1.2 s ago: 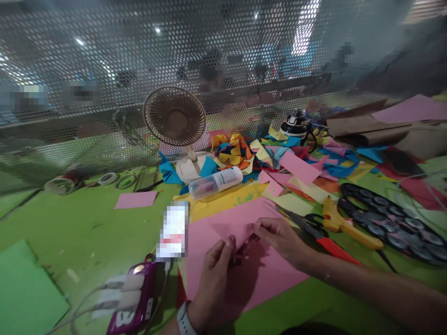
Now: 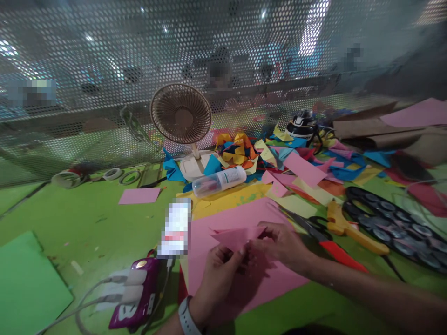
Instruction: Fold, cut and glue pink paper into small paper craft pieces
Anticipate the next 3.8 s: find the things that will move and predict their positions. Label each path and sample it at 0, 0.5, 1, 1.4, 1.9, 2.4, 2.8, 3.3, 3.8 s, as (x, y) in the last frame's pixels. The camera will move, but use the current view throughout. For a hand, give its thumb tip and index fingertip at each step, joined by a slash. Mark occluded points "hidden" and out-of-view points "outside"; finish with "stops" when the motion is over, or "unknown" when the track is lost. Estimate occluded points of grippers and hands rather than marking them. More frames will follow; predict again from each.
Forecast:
folded pink paper triangle: (234, 239) (232, 232) (244, 245) (243, 242) (237, 235) (235, 248) (237, 241) (237, 219) (235, 243)
left hand: (248, 247)/(249, 256) (242, 242)/(241, 250) (252, 254)/(255, 262) (250, 252)/(249, 263) (241, 247)/(239, 256) (252, 260)/(250, 262) (247, 259)/(245, 269) (218, 224)/(224, 217) (232, 240)/(231, 240)
right hand: (251, 243)/(253, 245) (264, 210)/(268, 219) (261, 257)/(273, 256) (265, 252)/(276, 255) (268, 231)/(265, 235) (256, 254)/(259, 257) (258, 248)/(263, 252) (257, 234)/(259, 238) (259, 240)/(252, 238)

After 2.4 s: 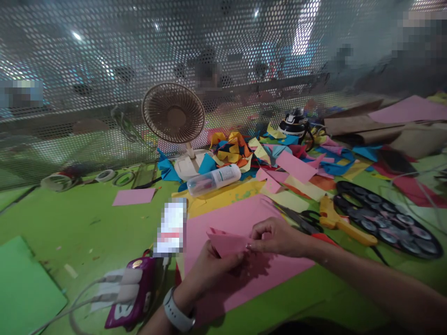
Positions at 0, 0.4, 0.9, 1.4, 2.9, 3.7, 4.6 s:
folded pink paper triangle: (229, 244) (232, 237) (231, 216) (229, 239) (230, 229) hidden (229, 231)
black-handled scissors: (302, 217) (302, 217) (302, 217) (302, 217) (302, 217) (302, 217) (284, 202)
red utility knife: (320, 237) (320, 237) (320, 237) (320, 237) (320, 237) (316, 231) (296, 274)
left hand: (245, 255)/(245, 257) (241, 253)/(240, 263) (213, 222)/(219, 215) (226, 236)/(225, 237) (224, 227)/(219, 237) unknown
right hand: (249, 249)/(253, 252) (251, 242)/(257, 246) (250, 229)/(253, 233) (252, 235)/(246, 233) (263, 207)/(263, 213) (316, 235)/(312, 228) (298, 208)/(301, 207)

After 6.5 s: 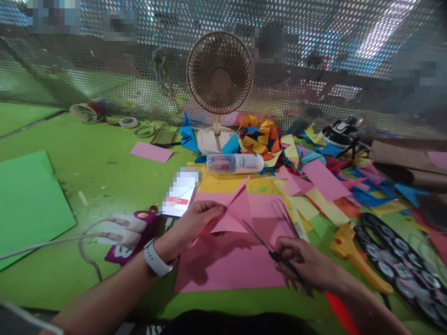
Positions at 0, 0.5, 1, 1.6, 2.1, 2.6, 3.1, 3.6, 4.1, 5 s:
folded pink paper triangle: (235, 213) (234, 212) (235, 213) (235, 211) (235, 212) (236, 212) (238, 217) (239, 217) (240, 222) (241, 225)
left hand: (226, 209)/(226, 211) (226, 208)/(226, 212) (226, 209)/(226, 214) (226, 209)/(226, 212) (226, 209)/(225, 215) (227, 210)/(226, 214) (230, 212)/(229, 217) (230, 213)/(230, 217) (232, 214)/(232, 220) (234, 217)/(234, 222)

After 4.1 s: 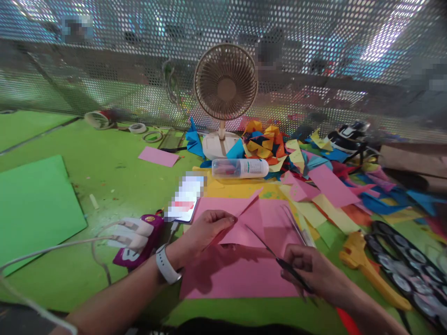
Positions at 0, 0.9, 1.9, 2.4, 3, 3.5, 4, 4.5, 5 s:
left hand: (238, 219)/(238, 225) (240, 222)/(240, 227) (242, 226)/(242, 234) (242, 226)/(243, 233) (242, 226)/(243, 233) (241, 226)/(243, 230) stops
right hand: (275, 276)/(290, 274) (273, 276)/(288, 274) (270, 279)/(285, 275) (270, 278)/(285, 275) (270, 278)/(283, 276) stops

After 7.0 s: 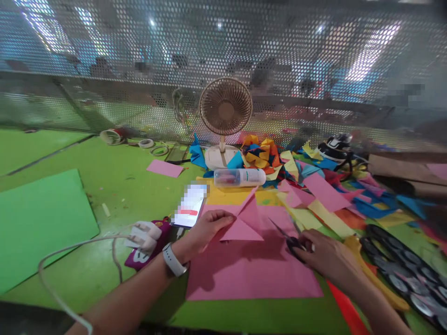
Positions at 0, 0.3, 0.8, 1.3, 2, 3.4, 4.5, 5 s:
folded pink paper triangle: (243, 221) (250, 245) (252, 251) (251, 249) (249, 246) (248, 247) (247, 244) (247, 244)
left hand: (238, 219)/(236, 223) (245, 235)/(236, 244) (248, 243)/(231, 249) (245, 247)/(249, 241) (238, 249)/(242, 246) (255, 301)/(253, 266) (255, 298)/(254, 259) (258, 304)/(249, 265)
right hand: (292, 245)/(301, 250) (296, 246)/(305, 251) (283, 259)/(265, 251) (262, 256)/(258, 254) (257, 246)/(258, 255) (251, 244)/(258, 248) (252, 242)/(255, 247) (254, 241)/(255, 248)

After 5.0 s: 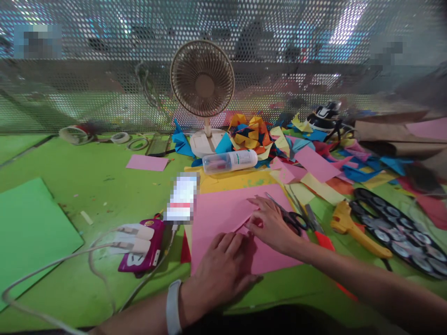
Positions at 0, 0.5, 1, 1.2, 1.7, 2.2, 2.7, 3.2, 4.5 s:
right hand: (251, 223)/(253, 229) (250, 223)/(253, 228) (250, 223)/(253, 228) (250, 223)/(253, 228) (250, 221)/(253, 222) (258, 265)/(248, 233) (259, 265)/(249, 233) (260, 271)/(249, 233) (255, 232)/(268, 239)

